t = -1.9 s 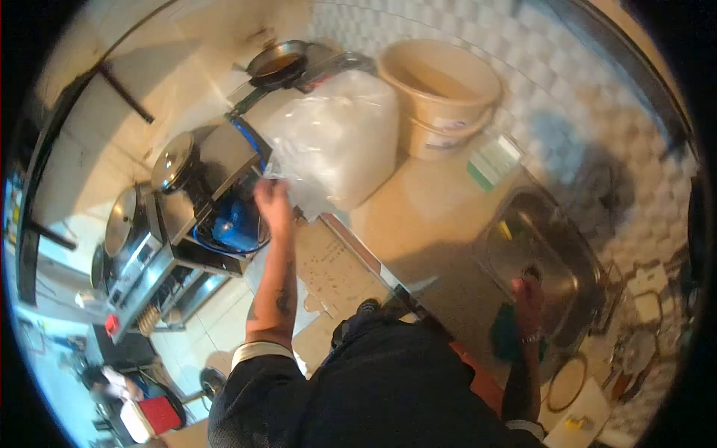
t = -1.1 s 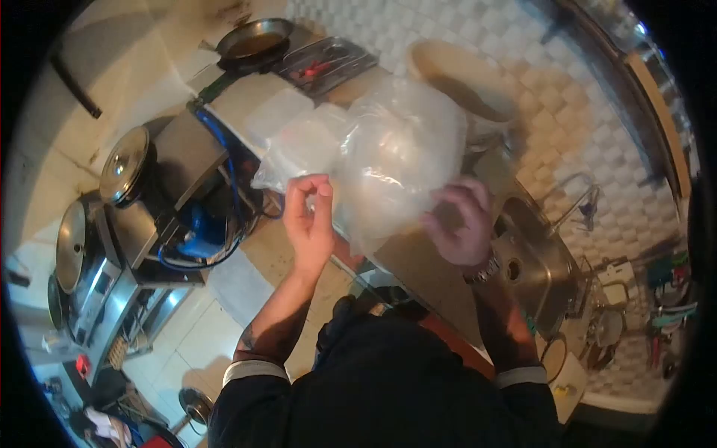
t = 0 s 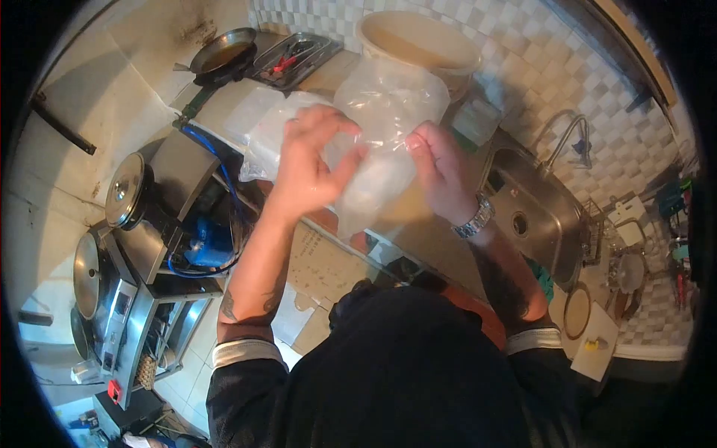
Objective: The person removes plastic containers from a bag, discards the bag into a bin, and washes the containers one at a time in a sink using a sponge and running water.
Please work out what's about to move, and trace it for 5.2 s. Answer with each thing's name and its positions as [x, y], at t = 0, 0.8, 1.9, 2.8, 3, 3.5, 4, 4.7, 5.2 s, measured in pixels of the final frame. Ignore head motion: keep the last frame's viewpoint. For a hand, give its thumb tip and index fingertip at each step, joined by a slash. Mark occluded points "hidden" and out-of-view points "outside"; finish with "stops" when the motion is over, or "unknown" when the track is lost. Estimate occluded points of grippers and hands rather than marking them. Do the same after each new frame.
large clear plastic bag: [387, 140] [395, 156] [429, 147] [424, 155] [429, 157] [431, 158] [452, 163] [476, 162] [463, 172]
clear plastic container: hidden hidden hidden hidden hidden hidden hidden [484, 201] [618, 217]
stack of translucent plastic containers: [381, 162] [393, 175] hidden [440, 167] stops
left hand: [357, 151]/[354, 131] [232, 86]/[230, 89] [366, 93]/[365, 91] [410, 236]/[420, 215] [407, 247]/[408, 238] [400, 219]/[390, 214] [412, 208]/[406, 203] [400, 164]/[410, 116] [312, 155]/[317, 135]
right hand: [410, 141]/[413, 146] [416, 190]/[439, 209] [455, 188]/[458, 181] [426, 257]/[429, 227] [426, 248]/[427, 240] [449, 249]/[449, 245] [469, 247]/[473, 245] [484, 274]/[495, 249] [628, 259]/[642, 242]

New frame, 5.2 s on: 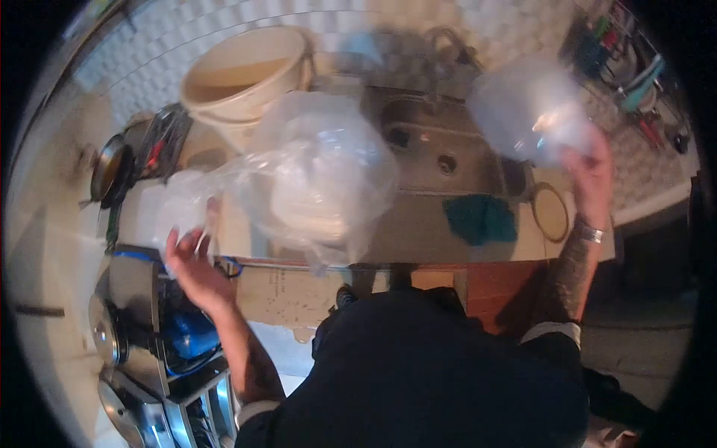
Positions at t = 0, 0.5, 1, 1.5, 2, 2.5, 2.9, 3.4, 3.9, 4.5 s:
large clear plastic bag: [319, 174] [319, 174] [321, 170] [312, 180] [312, 194] [311, 185] [311, 174] [305, 180] [342, 175] [336, 183]
clear plastic container: [529, 110] [459, 149] [454, 162] stops
stack of white plastic lids: hidden hidden hidden [313, 206] [310, 207] [321, 197] [312, 183] [298, 200] [203, 305] [251, 221]
stack of translucent plastic containers: [314, 196] [314, 196] [327, 191] [319, 190] [318, 194] [331, 184] [329, 190] [327, 196] [325, 201] [327, 217]
left hand: [174, 256]/[176, 230] [270, 279]/[267, 273] [303, 210]/[271, 197] [276, 201]/[270, 198] [254, 222]/[269, 211] [270, 216]/[263, 201] [278, 200]/[264, 189] [265, 205]/[256, 196] [136, 348]/[140, 331] [248, 268]/[245, 269]
right hand: [563, 154]/[574, 122] [437, 171]/[440, 157] [384, 142]/[373, 126] [359, 118]/[345, 122] [361, 157]/[352, 142] [354, 137]/[342, 137] [356, 144]/[349, 119] [354, 130]/[341, 123] [390, 124]/[371, 121] [358, 272]/[347, 252]

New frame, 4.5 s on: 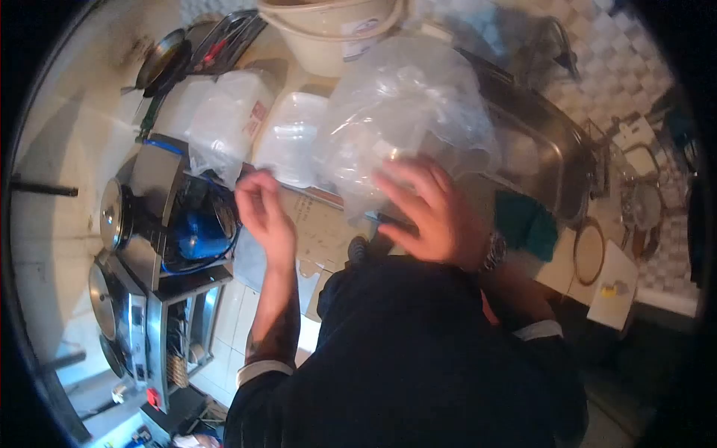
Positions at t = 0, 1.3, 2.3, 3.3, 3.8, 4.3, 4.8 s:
large clear plastic bag: [403, 118] [382, 140] [431, 157] [462, 153] [501, 165] [548, 245] [430, 373]
stack of translucent plastic containers: [381, 151] [387, 151] [393, 183] [425, 172] [405, 176] [411, 174] [431, 163]
left hand: [272, 180]/[270, 181] [352, 168]/[357, 166] [330, 223]/[350, 202] [377, 208]/[385, 196] [366, 191]/[373, 170] [379, 187]/[382, 163] [391, 176]/[407, 157]
right hand: [393, 225]/[389, 198] [451, 76]/[428, 83] [562, 65]/[562, 59] [482, 202]/[490, 184] [511, 209]/[519, 201] [560, 291]/[551, 281] [427, 400]/[426, 412]

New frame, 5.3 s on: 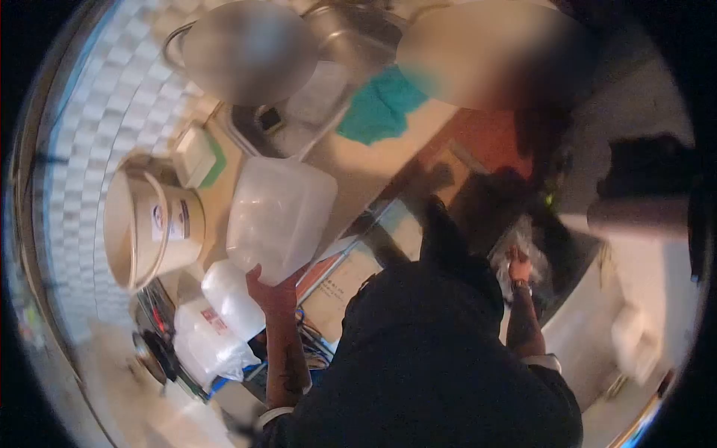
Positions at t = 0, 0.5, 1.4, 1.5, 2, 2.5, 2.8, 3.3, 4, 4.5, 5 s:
clear plastic container: [317, 93] [317, 93] [317, 93] [317, 93] [317, 93] [317, 93] [317, 93] [316, 89] [307, 80] [312, 95] [296, 98]
stack of translucent plastic containers: [280, 216] [249, 232] stops
yellow and green sponge: [269, 119] [269, 119] [269, 119] [269, 119] [269, 119] [269, 119] [269, 119] hidden hidden [273, 113] [269, 101]
left hand: [256, 267]/[263, 240] [250, 268]/[258, 267] [334, 86]/[329, 80] [333, 90]/[330, 89] [333, 164]/[329, 153] [203, 213]/[203, 205] [156, 112]/[154, 118] [257, 56]/[237, 69] [235, 79]/[240, 75] [281, 121]/[274, 117] [278, 104]/[269, 111]
right hand: [514, 246]/[509, 250] [408, 62]/[407, 64] [493, 263]/[488, 269] [471, 304]/[469, 310] [496, 271]/[495, 266] [514, 212]/[514, 216] [427, 83]/[424, 85] [340, 84]/[330, 80] [273, 62]/[276, 62] [338, 84]/[331, 83] [311, 92]/[300, 90]

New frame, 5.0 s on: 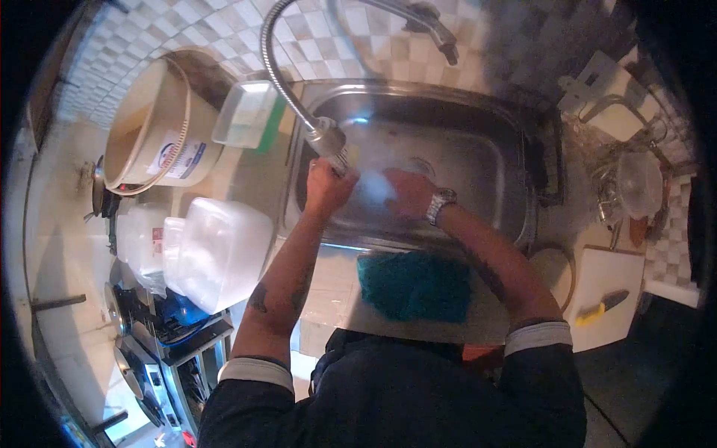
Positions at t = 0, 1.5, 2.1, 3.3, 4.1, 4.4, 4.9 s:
clear plastic container: [375, 179] [440, 142] [422, 161] [449, 185] [440, 191] [441, 172] [430, 179]
yellow and green sponge: [350, 159] [397, 172] hidden hidden hidden hidden hidden
left hand: [354, 171]/[343, 161] [402, 170]/[395, 153] [444, 179]/[452, 158] [428, 186]/[429, 167] [409, 145]/[408, 132] [404, 159]/[414, 139] [353, 131]/[413, 122]
right hand: [388, 197]/[386, 180] [450, 165]/[454, 154] [437, 205]/[442, 183] [496, 193]/[494, 195] [484, 192]/[490, 211] [487, 206]/[491, 213] [454, 235]/[476, 243]

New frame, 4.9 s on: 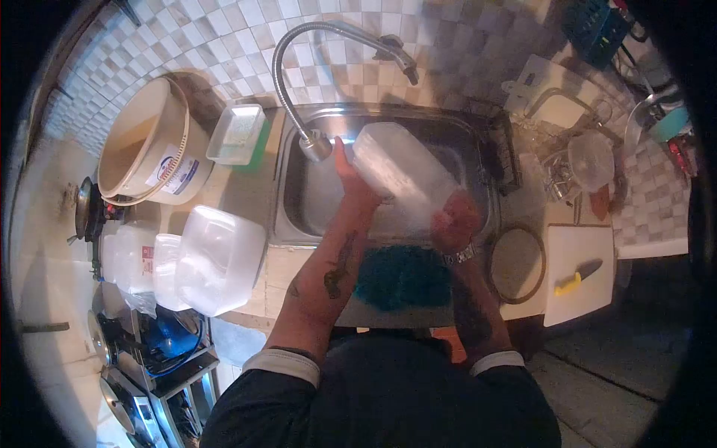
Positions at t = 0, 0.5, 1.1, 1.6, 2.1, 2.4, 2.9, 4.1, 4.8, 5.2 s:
clear plastic container: [403, 174] [404, 176] [433, 191] [429, 194] [409, 191] [415, 178] [409, 185] [383, 188] [308, 193] [355, 173]
yellow and green sponge: hidden hidden [411, 180] [403, 191] [435, 179] [426, 189] [411, 203] [239, 135] stops
left hand: [339, 139]/[387, 130] [346, 157]/[363, 159] [404, 185]/[408, 171] [398, 191]/[397, 187] [433, 189]/[430, 183] [417, 190]/[421, 186] [403, 201]/[396, 198] [360, 164]/[350, 166] [315, 213]/[275, 192] [299, 170]/[322, 167]
right hand: [429, 212]/[448, 217] [445, 204]/[448, 191] [456, 209]/[470, 184] [452, 208]/[465, 183] [431, 183]/[439, 177] [429, 177]/[444, 168] [439, 178]/[446, 169] [420, 178]/[416, 177] [335, 183]/[333, 173] [392, 164]/[392, 144]

